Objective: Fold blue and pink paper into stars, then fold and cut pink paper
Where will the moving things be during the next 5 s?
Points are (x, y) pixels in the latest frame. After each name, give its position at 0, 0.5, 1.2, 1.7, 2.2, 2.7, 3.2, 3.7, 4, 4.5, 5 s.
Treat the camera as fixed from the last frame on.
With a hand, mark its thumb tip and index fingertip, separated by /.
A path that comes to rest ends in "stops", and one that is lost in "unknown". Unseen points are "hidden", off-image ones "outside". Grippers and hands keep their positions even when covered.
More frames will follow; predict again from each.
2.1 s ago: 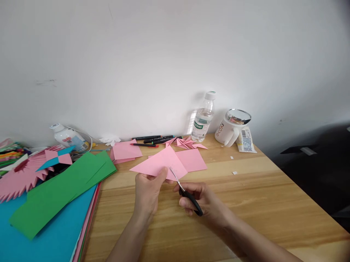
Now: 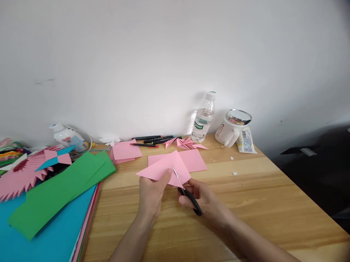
folded pink paper triangle: (166, 167) (167, 167) (167, 167) (166, 168) (167, 170) (167, 170) (166, 170) (167, 171) (167, 171) (168, 175) (168, 176)
right hand: (179, 203)/(178, 191) (178, 205)/(181, 193) (178, 200)/(184, 195) (178, 201)/(182, 190) (178, 201)/(178, 178) (177, 200)/(177, 182) (175, 200)/(178, 187) (176, 202)/(176, 182) (175, 203)/(176, 182) (176, 202)/(180, 182) (176, 200)/(182, 184)

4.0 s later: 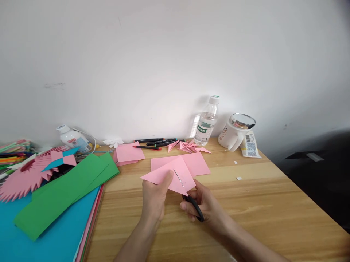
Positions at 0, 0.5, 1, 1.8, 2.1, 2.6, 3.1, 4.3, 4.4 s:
black-handled scissors: (190, 200) (191, 198) (191, 198) (191, 196) (191, 196) (191, 196) (192, 196) (219, 168) (209, 170)
folded pink paper triangle: (171, 175) (172, 178) (172, 179) (172, 182) (172, 182) (172, 182) (173, 181) (190, 181) (192, 186)
left hand: (174, 171)/(171, 172) (174, 171)/(172, 174) (174, 172)/(172, 175) (176, 172)/(174, 176) (176, 173)/(175, 175) (176, 174)/(175, 176) (177, 173)/(176, 176) (194, 188)/(187, 176) (190, 183)/(187, 178)
right hand: (179, 207)/(180, 185) (180, 206)/(184, 186) (181, 204)/(186, 187) (179, 207)/(184, 180) (180, 206)/(185, 182) (179, 205)/(187, 188) (179, 204)/(186, 187) (206, 165)/(211, 159) (200, 170)/(205, 162)

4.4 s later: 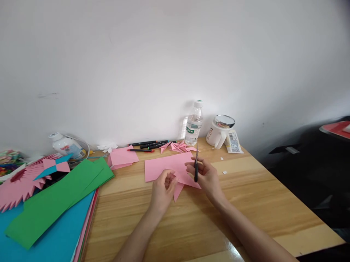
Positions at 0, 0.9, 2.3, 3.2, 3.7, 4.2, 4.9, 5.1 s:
black-handled scissors: (196, 167) (208, 162) (196, 180) (191, 175) (182, 192) stops
folded pink paper triangle: (182, 182) (180, 178) (179, 185) (172, 172) (144, 162) (146, 165) (153, 164) (153, 165)
left hand: (180, 180)/(177, 175) (172, 179)/(176, 177) (177, 178)/(179, 181) (177, 176)/(173, 176) (160, 165)/(157, 165) (164, 168)/(160, 170) (166, 170)/(162, 171) (166, 171)/(162, 173)
right hand: (188, 167)/(193, 160) (206, 159)/(208, 153) (192, 174)/(189, 171) (181, 180)/(184, 169) (177, 199)/(172, 187) (177, 204)/(170, 193) (177, 203)/(170, 193) (177, 206)/(170, 192)

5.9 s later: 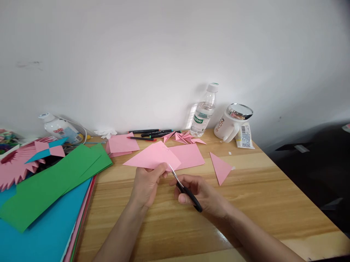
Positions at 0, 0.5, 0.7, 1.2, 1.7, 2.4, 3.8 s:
left hand: (170, 165)/(166, 166) (169, 164)/(166, 165) (169, 164)/(166, 165) (165, 158)/(159, 158) (165, 160)/(159, 161) (165, 159)/(158, 161) (165, 158)/(160, 163)

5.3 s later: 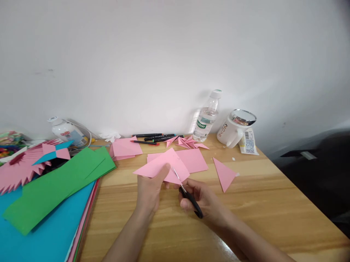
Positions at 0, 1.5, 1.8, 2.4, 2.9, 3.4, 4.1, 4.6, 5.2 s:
folded pink paper triangle: (165, 165) (166, 168) (166, 169) (166, 168) (166, 168) (168, 172) stops
left hand: (172, 165)/(168, 168) (171, 164)/(169, 173) (171, 165)/(167, 173) (171, 165)/(168, 172) (171, 164)/(168, 173) (174, 165)/(169, 174) (174, 166)/(170, 174) (175, 166)/(171, 176) (175, 167)/(171, 177)
right hand: (180, 205)/(178, 195) (179, 206)/(181, 198) (180, 206)/(180, 197) (178, 204)/(181, 197) (178, 202)/(181, 197) (179, 203)/(179, 186) (179, 199)/(180, 187) (178, 198)/(181, 181) (178, 197)/(182, 180)

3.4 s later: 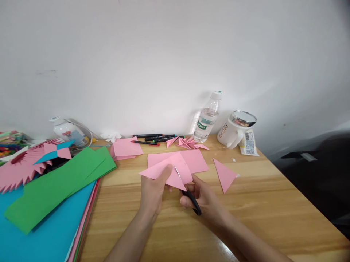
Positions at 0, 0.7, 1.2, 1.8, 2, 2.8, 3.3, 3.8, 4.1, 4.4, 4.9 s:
right hand: (179, 204)/(180, 186) (179, 199)/(181, 187) (179, 199)/(182, 181) (178, 198)/(182, 181) (178, 197)/(182, 181) (179, 201)/(180, 174) (179, 206)/(180, 170) (177, 201)/(182, 170) stops

